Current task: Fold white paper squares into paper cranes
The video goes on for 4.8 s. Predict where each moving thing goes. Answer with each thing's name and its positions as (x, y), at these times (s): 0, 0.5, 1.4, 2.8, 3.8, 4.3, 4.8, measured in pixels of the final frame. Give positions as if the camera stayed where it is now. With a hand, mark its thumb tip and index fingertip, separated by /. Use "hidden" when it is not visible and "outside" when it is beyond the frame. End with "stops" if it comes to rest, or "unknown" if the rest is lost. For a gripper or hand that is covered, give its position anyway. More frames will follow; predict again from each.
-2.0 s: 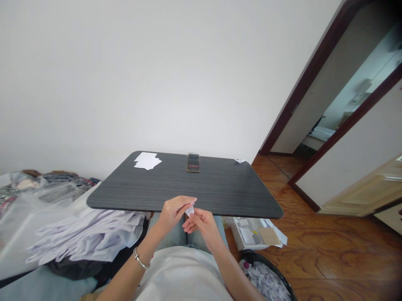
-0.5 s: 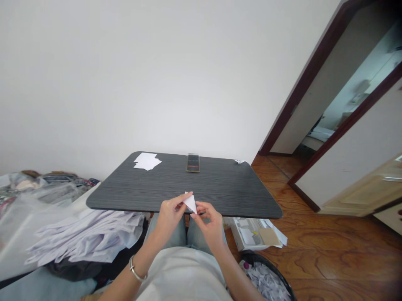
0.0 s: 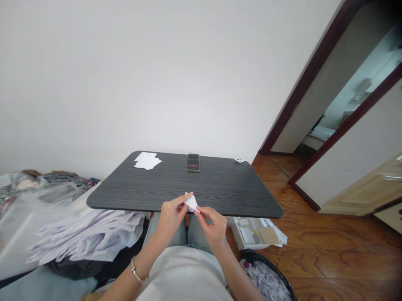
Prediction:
partly folded white paper crane: (192, 202) (193, 203) (195, 201) (190, 203) (195, 203) (195, 208) (196, 210)
left hand: (187, 204)/(193, 194) (188, 205)/(194, 197) (192, 206)/(198, 198) (188, 200)/(190, 193) (195, 211)/(198, 197) (192, 206)/(198, 203) (194, 208)/(193, 209)

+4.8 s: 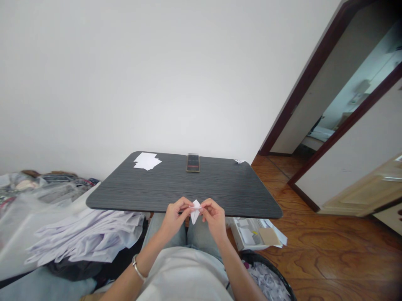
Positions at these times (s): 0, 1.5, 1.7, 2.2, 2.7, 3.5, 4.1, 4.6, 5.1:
partly folded white paper crane: (195, 211) (196, 219) (197, 220) (195, 221) (195, 222) (194, 222) (195, 221) (201, 210) (199, 210)
left hand: (194, 208)/(193, 210) (200, 209)/(197, 203) (202, 212)/(199, 204) (201, 214)/(198, 204) (201, 216)/(199, 206) (200, 215)/(199, 207) (200, 214)/(198, 205) (202, 217)/(200, 207) (199, 208)/(199, 211)
right hand: (199, 207)/(200, 209) (200, 205)/(200, 210) (200, 206)/(202, 212) (200, 207)/(198, 209) (201, 208)/(201, 210) (200, 208)/(200, 215) (201, 206)/(201, 214) (208, 201)/(207, 208) (203, 203)/(203, 208)

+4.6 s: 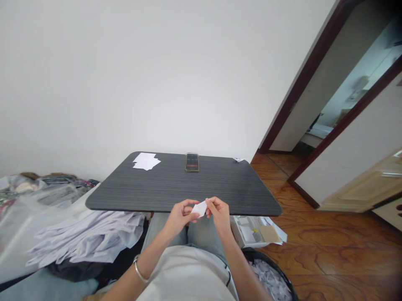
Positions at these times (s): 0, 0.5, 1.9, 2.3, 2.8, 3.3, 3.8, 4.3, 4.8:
partly folded white paper crane: (200, 209) (198, 209) (196, 206) (196, 207) (196, 205) stops
left hand: (201, 216)/(199, 206) (198, 207)/(198, 210) (196, 204)/(196, 209) (196, 204)/(195, 208) (197, 210)/(197, 198) stops
right hand: (206, 199)/(206, 207) (202, 202)/(202, 207) (196, 210)/(196, 202) (204, 203)/(205, 198) (206, 201)/(205, 201) (200, 210)/(199, 206) (199, 210)/(200, 208) (199, 207)/(201, 209) (198, 208)/(202, 201)

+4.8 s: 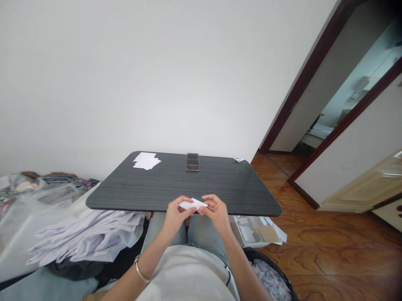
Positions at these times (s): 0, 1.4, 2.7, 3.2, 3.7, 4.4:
left hand: (197, 208)/(193, 204) (195, 205)/(193, 203) (194, 205)/(190, 201) (196, 206)/(192, 201) (195, 205)/(192, 199) (193, 201)/(195, 199)
right hand: (199, 208)/(202, 200) (201, 206)/(201, 208) (202, 207)/(200, 202) (200, 207)/(201, 212) (202, 205)/(200, 208) (202, 205)/(201, 207)

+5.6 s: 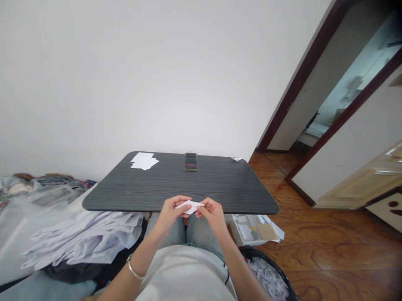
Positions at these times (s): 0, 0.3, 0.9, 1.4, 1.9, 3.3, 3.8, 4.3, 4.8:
left hand: (193, 206)/(192, 200) (192, 203)/(192, 201) (193, 203)/(191, 204) (192, 203)/(190, 199) (194, 204)/(192, 200) (193, 202)/(190, 205) (194, 205)/(192, 208) (194, 205)/(191, 209) (191, 204)/(195, 203)
right hand: (196, 206)/(198, 207) (196, 206)/(196, 208) (196, 206)/(195, 208) (197, 204)/(195, 203) (194, 204)/(195, 206) (195, 204)/(194, 205) (194, 204)/(194, 208) (192, 205)/(193, 209) (189, 209)/(188, 213)

